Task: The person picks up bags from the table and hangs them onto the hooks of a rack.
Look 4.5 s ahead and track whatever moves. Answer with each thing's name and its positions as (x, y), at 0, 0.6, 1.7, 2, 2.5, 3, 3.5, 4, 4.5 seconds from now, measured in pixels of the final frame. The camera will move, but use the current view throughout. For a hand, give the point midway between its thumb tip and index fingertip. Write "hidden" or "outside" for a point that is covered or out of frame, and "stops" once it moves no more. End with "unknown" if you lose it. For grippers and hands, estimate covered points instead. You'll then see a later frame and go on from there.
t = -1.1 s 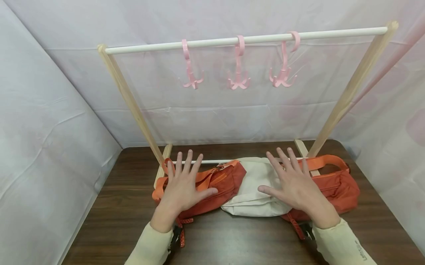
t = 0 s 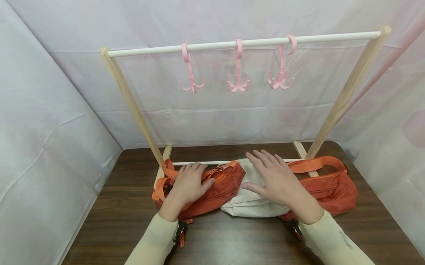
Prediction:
left hand: (209, 174) (206, 177) (207, 162) (209, 158) (203, 154) (193, 154) (192, 158) (191, 156) (195, 157)
right hand: (244, 170) (229, 173) (210, 156) (209, 151) (220, 151) (229, 146) (232, 144) (226, 144) (213, 143)

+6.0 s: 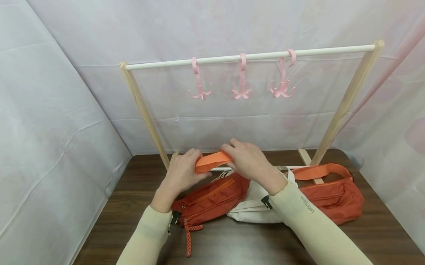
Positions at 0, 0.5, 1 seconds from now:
left hand: (204, 169) (191, 164) (190, 161)
right hand: (224, 157) (231, 148) (235, 145)

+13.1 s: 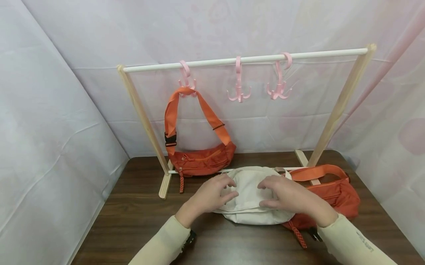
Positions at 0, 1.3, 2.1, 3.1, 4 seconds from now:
cream sling bag: (254, 196) (257, 199) (258, 199) (252, 208) (232, 194)
left hand: (237, 193) (243, 197) (236, 169) (219, 134) (209, 104)
right hand: (259, 198) (264, 192) (265, 166) (246, 130) (241, 104)

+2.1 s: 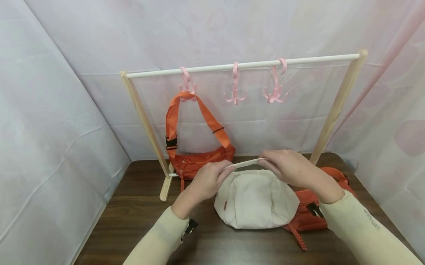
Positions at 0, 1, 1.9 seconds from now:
cream sling bag: (256, 199) (250, 208) (230, 194)
left hand: (235, 171) (218, 136) (208, 107)
right hand: (262, 167) (244, 132) (238, 108)

